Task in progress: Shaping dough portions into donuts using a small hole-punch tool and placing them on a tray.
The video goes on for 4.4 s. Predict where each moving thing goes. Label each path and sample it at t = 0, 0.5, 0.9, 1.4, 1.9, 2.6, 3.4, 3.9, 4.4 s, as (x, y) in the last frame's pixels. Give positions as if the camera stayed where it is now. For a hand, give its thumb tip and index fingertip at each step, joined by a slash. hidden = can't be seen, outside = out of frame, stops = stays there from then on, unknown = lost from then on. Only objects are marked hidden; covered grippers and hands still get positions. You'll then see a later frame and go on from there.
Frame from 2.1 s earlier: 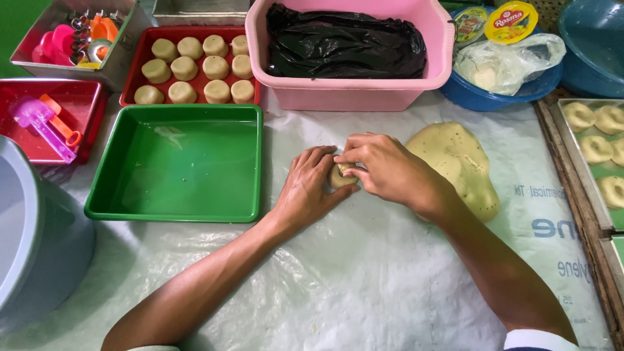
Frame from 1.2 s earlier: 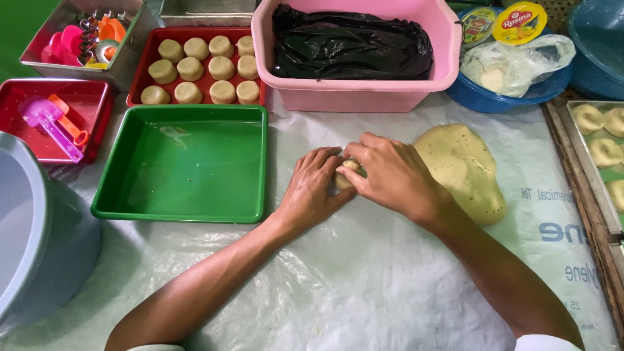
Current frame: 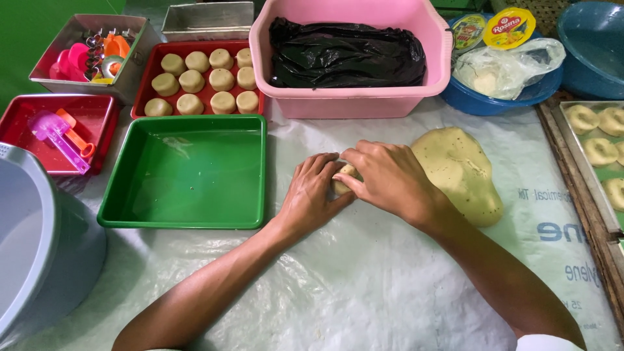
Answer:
metal cone hole-punch tool: (348, 173) (347, 171) (348, 171) (348, 175) (364, 174) (380, 186) (373, 195) (375, 200) (375, 200)
left hand: (357, 196)/(345, 167) (358, 196)/(343, 169) (357, 196)/(345, 167) (354, 197)/(343, 169) (357, 193)/(342, 153) (355, 195)/(358, 169) (352, 196)/(357, 176) (354, 197)/(356, 175) (342, 179)/(332, 164)
right hand: (344, 177)/(348, 161) (346, 176)/(354, 170) (347, 179)/(356, 170) (347, 184)/(350, 171) (355, 179)/(359, 163) (376, 185)/(381, 182) (378, 181)/(375, 185) (368, 176)/(370, 171) (350, 179)/(356, 176)

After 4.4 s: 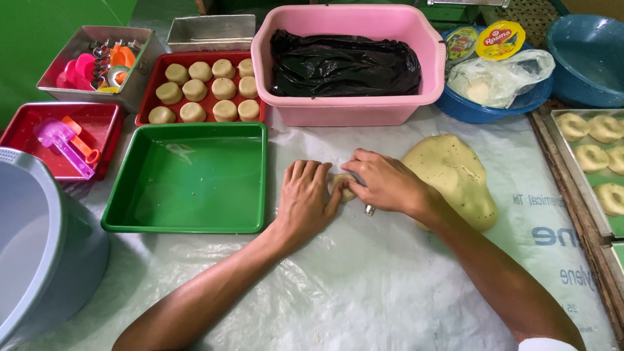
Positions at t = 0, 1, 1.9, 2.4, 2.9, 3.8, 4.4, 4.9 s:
small round dough piece: (342, 186) (345, 164) outside outside outside outside hidden hidden
green plastic tray: (190, 177) (190, 177) (190, 177) (190, 177) (190, 177) (190, 177) (190, 177) (217, 185)
left hand: (340, 182)/(330, 168) (338, 169)/(330, 148) (551, 229)/(548, 192) outside outside (503, 300)/(511, 273) (283, 261)/(285, 223) (204, 237)/(218, 227)
right hand: (348, 182)/(354, 179) (353, 164)/(346, 149) outside outside outside outside (418, 139)/(411, 130) (268, 133)/(268, 123)

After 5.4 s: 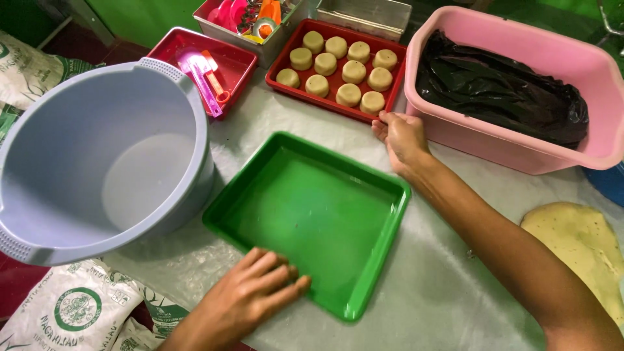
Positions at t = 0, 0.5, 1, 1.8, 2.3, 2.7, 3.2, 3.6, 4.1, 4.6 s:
green plastic tray: (308, 222) (309, 233) (321, 218) (327, 132) (324, 106) (340, 83) (343, 77) (337, 78) stops
red tray of dough portions: (337, 71) (334, 76) (334, 93) (342, 206) (335, 180) (333, 184) (333, 187) (321, 186) (299, 173) (299, 173)
left hand: (290, 299)/(309, 280) (291, 315)/(305, 296) (302, 310)/(322, 283) (302, 207)/(339, 181) (326, 132)/(338, 134) (337, 109)/(352, 113) (326, 116)/(325, 94) (331, 105)/(328, 93) (407, 219)/(407, 209) (438, 263)/(435, 239)
right hand: (383, 114)/(378, 115) (376, 110)/(373, 116) (386, 137)/(375, 145) (389, 215)/(380, 198) (397, 221)/(393, 199) (396, 226)/(401, 200) (394, 231)/(394, 214) (382, 232)/(385, 209) (423, 236)/(409, 220) (402, 183)/(398, 176)

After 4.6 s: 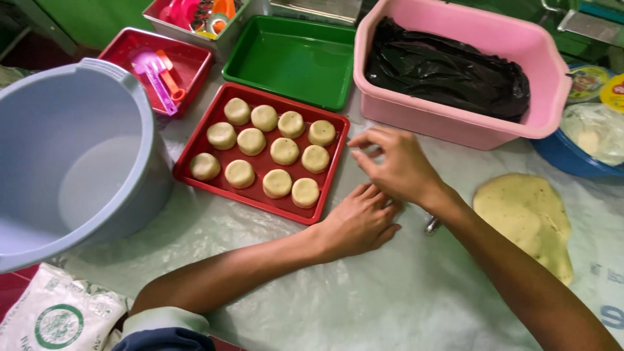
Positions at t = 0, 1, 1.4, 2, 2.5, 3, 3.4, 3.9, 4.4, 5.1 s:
metal cone hole-punch tool: (432, 224) (432, 224) (432, 224) (432, 224) (432, 224) (432, 224) (447, 218) (462, 191) (435, 174) (430, 180)
small round dough piece: (322, 133) (312, 137) (319, 140) (329, 128) (426, 175) (434, 172) (436, 173) (431, 187) (422, 189) (420, 189)
left hand: (397, 227)/(394, 206) (393, 228)/(395, 205) (391, 228)/(395, 205) (390, 225)/(392, 202) (398, 167)/(402, 174) (424, 180)/(410, 166) (429, 193)/(415, 154) (414, 211)/(419, 171) (420, 210)/(406, 180) (411, 208)/(407, 180)
right hand: (356, 154)/(352, 148) (325, 149)/(314, 137) (321, 145)/(318, 142) (320, 132)/(320, 117) (411, 165)/(407, 152) (446, 203)/(450, 191) (434, 215)/(437, 207) (454, 196)/(453, 173) (427, 182)/(423, 161) (424, 186)/(415, 175)

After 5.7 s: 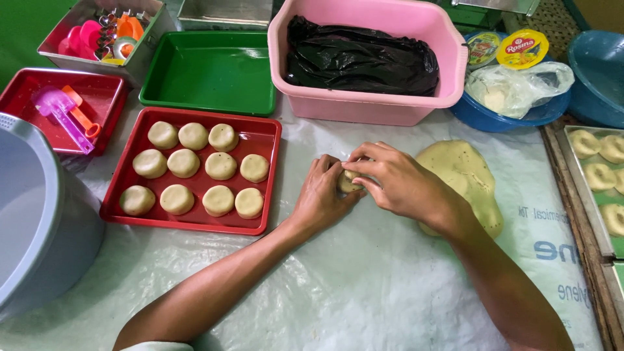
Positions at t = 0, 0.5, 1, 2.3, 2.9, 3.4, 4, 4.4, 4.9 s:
right hand: (353, 182)/(346, 173) (349, 181)/(350, 176) (351, 181)/(351, 176) (359, 186)/(359, 177) (351, 181)/(351, 169) (359, 188)/(353, 177) (354, 191)/(347, 173) (352, 184)/(353, 167) (353, 181)/(356, 172)

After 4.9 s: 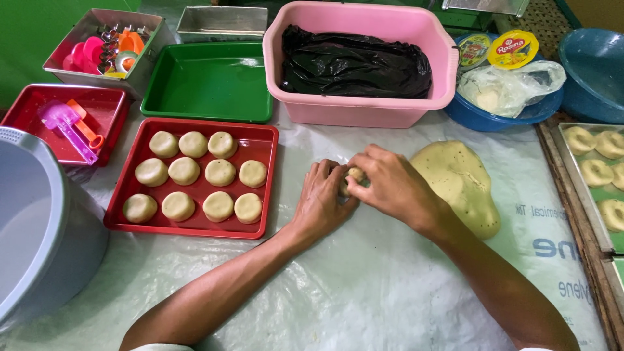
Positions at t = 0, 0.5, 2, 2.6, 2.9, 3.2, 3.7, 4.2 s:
metal cone hole-punch tool: (355, 175) (386, 150) (387, 180) (387, 181) (386, 182) (385, 182) (385, 185) (382, 193)
left hand: (356, 196)/(349, 171) (354, 197)/(363, 169) (355, 197)/(358, 177) (362, 201)/(360, 171) (364, 198)/(361, 169) (365, 202)/(366, 168) (367, 201)/(361, 179) (367, 200)/(361, 179)
right hand: (351, 180)/(354, 172) (387, 153)/(389, 138) (384, 180)/(385, 175) (383, 180)/(386, 177) (382, 182)/(386, 179) (381, 183)/(386, 181) (379, 186)/(384, 182) (381, 186)/(388, 192)

